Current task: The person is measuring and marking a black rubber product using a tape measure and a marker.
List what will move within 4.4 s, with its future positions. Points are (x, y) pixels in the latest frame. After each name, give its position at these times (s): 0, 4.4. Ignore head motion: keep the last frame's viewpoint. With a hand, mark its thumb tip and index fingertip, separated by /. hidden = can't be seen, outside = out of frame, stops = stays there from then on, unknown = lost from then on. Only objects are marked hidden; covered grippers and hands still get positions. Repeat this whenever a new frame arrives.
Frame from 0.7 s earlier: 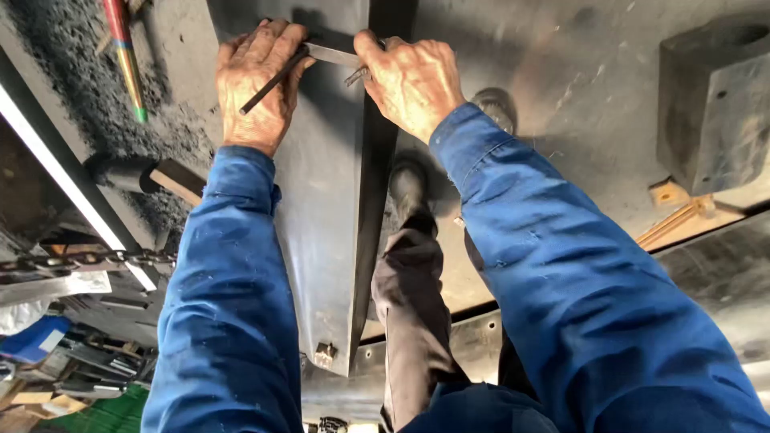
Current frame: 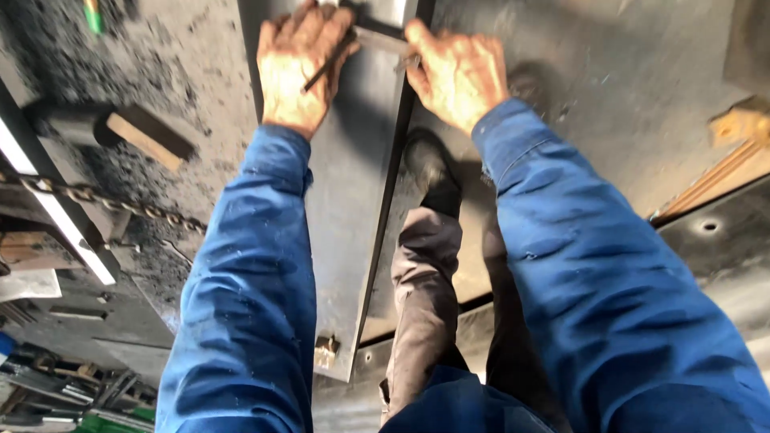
metal marking gauge with scriber rod: (378, 42) (359, 316)
right hand: (413, 69)/(415, 40) (378, 326)/(373, 319)

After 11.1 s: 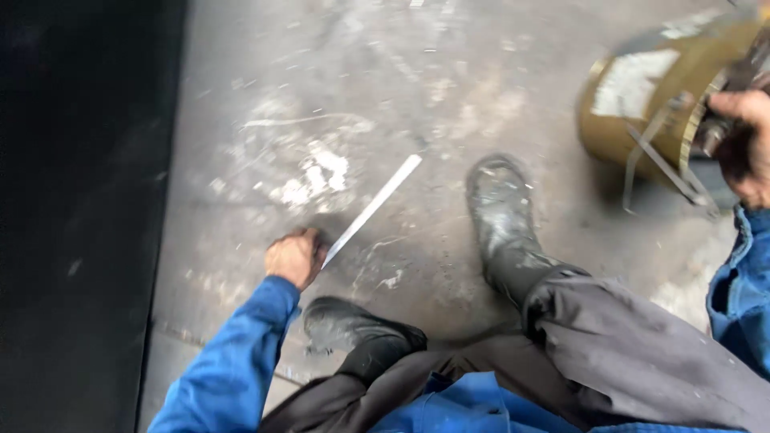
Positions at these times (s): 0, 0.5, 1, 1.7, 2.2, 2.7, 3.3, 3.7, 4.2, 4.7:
metal marking gauge with scriber rod: (719, 130) (558, 122) (718, 58) (753, 28) (753, 12) (647, 24) (701, 1) outside outside (760, 10)
long thin steel ruler: (337, 247) (332, 255) (302, 229) stops
dented gold metal bucket: (662, 108) (592, 79) (525, 82) stops
steel try square: (577, 53) (577, 53) (577, 53) (577, 53) (577, 53) (577, 53) (577, 53) (577, 53) (548, 39) (516, 23)
crumpled white paper: (736, 91) (736, 91) (736, 91) (459, 73) (485, 43) (485, 51) stops
left hand: (325, 249)/(316, 241) (335, 265)/(320, 258) (317, 185)/(309, 179) (485, 114)/(468, 114) (471, 91)/(456, 86) (505, 118)/(495, 114) (480, 122)/(468, 119) (472, 124)/(462, 123) (497, 135)/(488, 133) (636, 84)/(630, 85)
right hand: (721, 102)/(695, 86) (551, 146)/(540, 93) (704, 67)/(692, 56) (749, 2)/(714, 14) (698, 21)/(679, 23) (617, 54)/outside (652, 24)/outside (673, 8)/outside outside outside/(720, 0)

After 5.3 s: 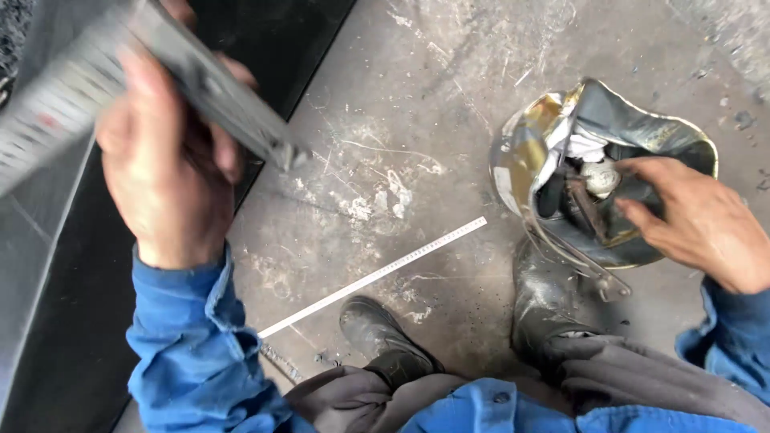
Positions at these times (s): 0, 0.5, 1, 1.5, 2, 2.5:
dented gold metal bucket: (602, 178) (589, 154) (739, 7) outside stops
steel try square: (138, 48) (0, 177) (106, 2) outside outside outside
green and white marker: hidden hidden (153, 58) outside outside outside
left hand: (132, 80)/(200, 45) outside/(83, 99) (82, 10)/(155, 35) outside outside outside
right hand: (617, 205)/(627, 165) (553, 232)/(582, 219) (721, 25)/outside (453, 31)/(421, 20) outside outside

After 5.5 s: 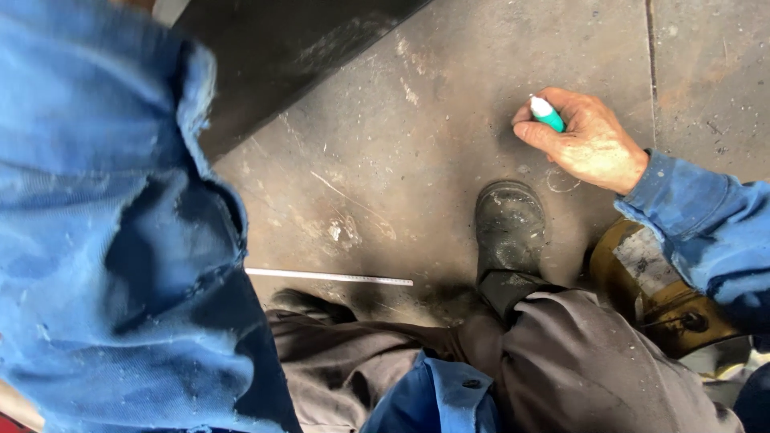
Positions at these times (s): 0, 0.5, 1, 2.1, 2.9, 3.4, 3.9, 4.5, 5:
right hand: (520, 132)/(520, 127) (513, 125)/(516, 123) (513, 125)/(516, 124) (510, 124)/(511, 124) (512, 123)/(513, 122) (517, 128)/(519, 123) (525, 127)/(524, 122) (532, 121)/(532, 117) (530, 122)/(530, 119)

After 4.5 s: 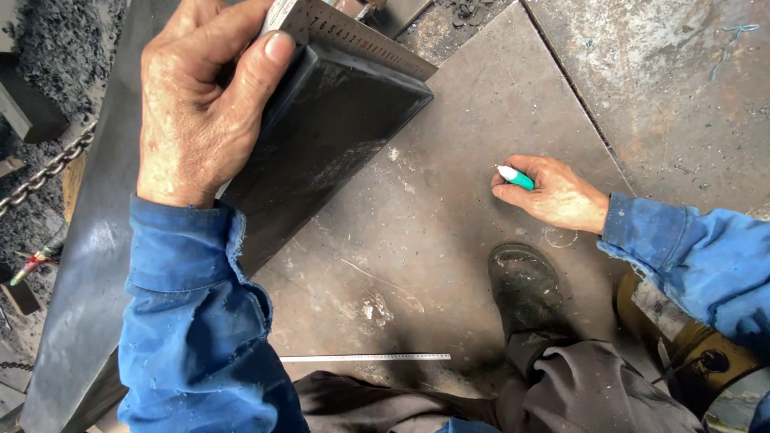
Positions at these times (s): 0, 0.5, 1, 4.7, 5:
long thin steel ruler: (349, 357) (349, 357) (349, 357) (274, 213) (107, 95)
steel try square: (331, 30) (339, 31) (397, 69) (326, 10) (321, 8)
green and white marker: (516, 178) (513, 177) (512, 180) (417, 7) (407, 4)
left hand: (280, 46)/outside (275, 47)/(276, 12) (267, 55)/(275, 65) (266, 279)/(269, 277) (144, 213)/(140, 202)
right hand: (498, 192)/(500, 188) (496, 192)/(499, 189) (496, 194)/(497, 191) (381, 21)/(377, 13) (374, 30)/(373, 11)

